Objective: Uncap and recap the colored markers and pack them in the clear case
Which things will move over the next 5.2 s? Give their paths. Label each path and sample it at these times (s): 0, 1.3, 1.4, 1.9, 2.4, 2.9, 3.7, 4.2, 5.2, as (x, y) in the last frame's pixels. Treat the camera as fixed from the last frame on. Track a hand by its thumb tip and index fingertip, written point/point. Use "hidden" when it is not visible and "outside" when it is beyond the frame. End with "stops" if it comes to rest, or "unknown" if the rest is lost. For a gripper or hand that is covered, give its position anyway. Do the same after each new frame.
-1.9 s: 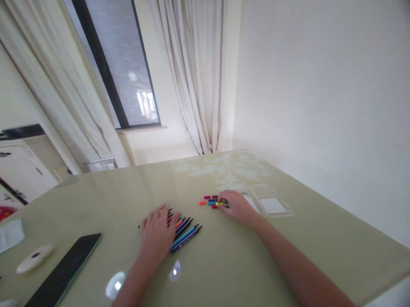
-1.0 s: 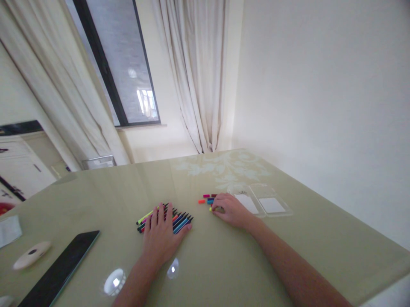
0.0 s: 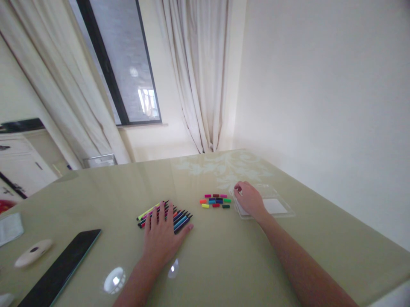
clear plastic case: (263, 202) (253, 201) (253, 201) (250, 201) (258, 202) stops
dark purple marker cap: (219, 201) hidden hidden hidden hidden hidden (207, 190) (209, 199) (206, 205)
left hand: (188, 223)/(171, 204) (182, 219)/(167, 203) (182, 219)/(167, 203) (181, 219)/(167, 203) (180, 219)/(165, 202) (176, 217)/(164, 202) (184, 213)/(186, 214) (193, 216)/(194, 210) (192, 216)/(196, 209)
right hand: (237, 189)/(235, 190) (226, 194)/(224, 195) (225, 195)/(223, 196) (224, 196)/(222, 196) (230, 194)/(228, 194) (218, 195)/(217, 195) (205, 193)/(204, 193) (209, 198)/(207, 195) (205, 208)/(205, 202)

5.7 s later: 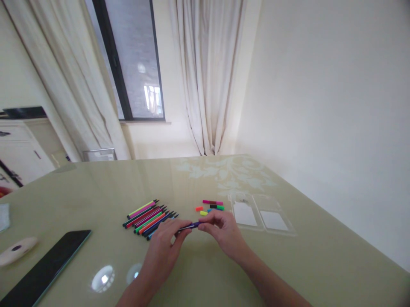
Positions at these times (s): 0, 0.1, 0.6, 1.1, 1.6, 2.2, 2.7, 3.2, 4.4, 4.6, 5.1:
dark purple marker: (190, 227) (191, 227) (200, 255) (197, 261) stops
yellow marker: (141, 209) (141, 209) (141, 209) (141, 209) (142, 209) (139, 210) (181, 212) (187, 217) (189, 251) stops
orange marker: (150, 223) (150, 223) (150, 223) (150, 223) (150, 223) (150, 223) hidden hidden hidden (153, 222) (185, 219)
dark purple marker cap: (200, 223) (200, 224) (214, 251) (216, 256) stops
yellow marker cap: (204, 213) (204, 213) (204, 213) (203, 219) (203, 220) (202, 221) (207, 208) (202, 214) (206, 245) stops
left hand: (190, 227)/(192, 223) (191, 229)/(194, 228) (207, 259)/(209, 255) (137, 210)/(138, 209) (137, 210)/(138, 212) (132, 211)/(133, 211) (176, 213)/(176, 211) (179, 216)/(179, 214) (160, 217)/(162, 220) (153, 219)/(156, 222) (181, 219)/(183, 221)
right hand: (198, 224)/(199, 223) (198, 224)/(200, 225) (207, 213)/(203, 211) (205, 218)/(203, 219) (205, 218)/(203, 219) (205, 218)/(203, 219) (210, 206)/(206, 206) (205, 210)/(201, 209) (203, 216)/(201, 216) (204, 214)/(202, 216) (204, 213)/(201, 210)

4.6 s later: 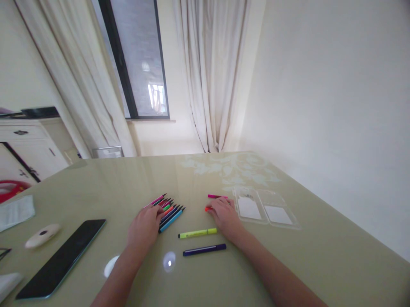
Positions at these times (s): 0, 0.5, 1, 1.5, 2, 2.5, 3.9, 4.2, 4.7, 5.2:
orange marker: (160, 214) (191, 211) (192, 213) (195, 215) (200, 231) (199, 235) stops
red marker: (155, 209) (155, 209) (155, 209) (155, 209) (155, 209) (155, 208) (188, 208) (195, 212) (197, 217) (201, 226)
orange marker cap: (208, 209) (209, 206) (208, 207) (206, 212) (213, 229) (215, 234) stops
red marker cap: hidden hidden hidden hidden hidden (213, 216) (213, 203) (210, 207) (208, 212) (215, 223)
left hand: (161, 212)/(163, 215) (188, 212)/(189, 214) (189, 214)/(190, 216) (195, 215)/(196, 217) (199, 230)/(200, 233) (155, 206)/(156, 205) (183, 210)/(188, 208) (187, 213)/(192, 212) (194, 219)/(199, 218) (171, 208)/(173, 209)
right hand: (209, 209)/(206, 210) (209, 206)/(206, 203) (207, 208)/(204, 206) (207, 211)/(205, 211) (223, 198)/(221, 199) (214, 214)/(216, 215) (213, 204)/(212, 203) (210, 207)/(207, 206) (212, 204)/(209, 207) (216, 209)/(214, 208)

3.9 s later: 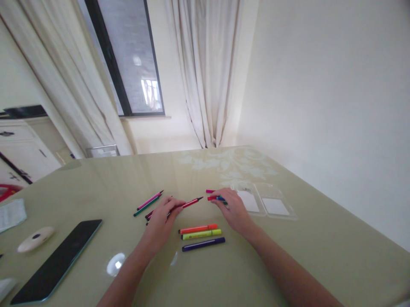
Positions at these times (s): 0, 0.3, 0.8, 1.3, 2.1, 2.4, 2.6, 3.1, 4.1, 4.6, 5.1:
red marker: (186, 205) (193, 207) (196, 213) (200, 220) stops
light blue marker: (171, 218) (171, 218) (171, 218) (171, 218) (188, 212) (194, 213) (195, 213) (194, 214) (198, 227) stops
dark green marker: (147, 206) (147, 206) (147, 206) (147, 206) (147, 206) (147, 206) (147, 206) (147, 206) (149, 204) (153, 204) (191, 207)
red marker cap: (211, 198) (209, 202) (207, 207) (214, 218) stops
light blue marker cap: hidden hidden hidden (213, 204) (209, 203) (205, 208) (207, 208) (205, 211) (213, 226) stops
dark green marker cap: hidden hidden hidden hidden hidden hidden hidden hidden (222, 205) (220, 200) (211, 201)
left hand: (182, 206)/(187, 205) (186, 209)/(191, 208) (193, 214)/(198, 214) (169, 205)/(171, 206) (188, 212)/(187, 216) (190, 214)/(192, 216) (193, 214)/(196, 215) (193, 214)/(195, 216) (149, 204)/(150, 206) (148, 204)/(149, 205) (186, 209)/(188, 209)
right hand: (212, 199)/(210, 198) (209, 203)/(206, 202) (211, 200)/(208, 202) (215, 204)/(213, 203) (210, 203)/(206, 202) (206, 207)/(202, 209) (206, 207)/(203, 209) (216, 193)/(212, 194) (225, 204)/(221, 205) (222, 202)/(219, 202) (212, 202)/(210, 202)

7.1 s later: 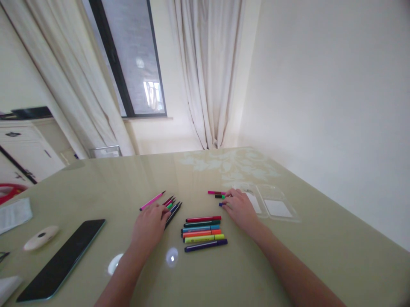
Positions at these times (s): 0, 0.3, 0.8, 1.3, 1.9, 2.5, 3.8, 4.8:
dark blue marker: (168, 215) (184, 208) (196, 210) (197, 215) (200, 227) stops
bright green marker: (162, 213) (162, 213) (162, 213) (162, 213) (162, 212) (166, 211) (198, 217) (200, 222)
black marker: (172, 217) (172, 217) (172, 217) (172, 217) (172, 217) (172, 217) (172, 217) (187, 209)
dark blue marker cap: (222, 204) (216, 199) (209, 206) (207, 211) (213, 225) stops
bright green marker cap: (224, 197) (224, 197) (224, 197) (224, 197) (224, 198) (215, 202) (210, 216) (213, 217)
left hand: (168, 212)/(168, 214) (183, 209)/(185, 209) (191, 214)/(193, 215) (196, 214)/(199, 216) (170, 205)/(172, 204) (168, 209)/(167, 211) (196, 216)/(197, 218) (187, 210)/(188, 210)
right hand: (224, 204)/(222, 206) (217, 202)/(215, 200) (211, 206)/(208, 206) (208, 210)/(207, 212) (226, 200)/(224, 199) (217, 203)/(213, 202) (223, 193)/(218, 192) (216, 203)/(213, 203)

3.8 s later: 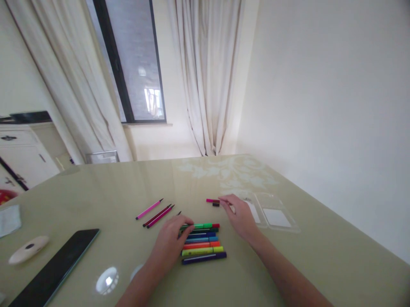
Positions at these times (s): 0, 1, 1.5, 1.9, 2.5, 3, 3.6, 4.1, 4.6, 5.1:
bright green marker: (196, 228) (198, 232) (198, 232) (198, 232) (198, 232) (198, 233) (195, 236) stops
black marker: (173, 222) (184, 219) (194, 224) (194, 226) (195, 223) (198, 224) stops
brown marker: (156, 216) (156, 216) (156, 216) (156, 216) (156, 216) (156, 216) (156, 216) (157, 215) (158, 214) (189, 212)
black marker cap: (216, 205) (214, 211) (207, 218) (204, 222) (206, 221) (211, 221) stops
brown marker cap: (216, 201) (216, 201) (216, 201) (216, 201) (216, 201) (217, 207) (216, 209) (216, 209) (212, 205) (210, 207)
left hand: (194, 226)/(195, 228) (184, 220)/(185, 220) (194, 225)/(196, 225) (197, 227)/(198, 229) (195, 223)/(198, 221) (201, 235)/(203, 230) (196, 231)/(198, 226) (151, 213)/(152, 215) (148, 214)/(150, 217) (182, 212)/(183, 213)
right hand: (221, 202)/(216, 200) (214, 212)/(211, 212) (208, 218)/(205, 218) (206, 221)/(207, 223) (224, 203)/(218, 198) (220, 208)/(217, 207) (219, 209)/(217, 210) (220, 208)/(217, 209) (215, 207)/(210, 207) (213, 207)/(208, 207)

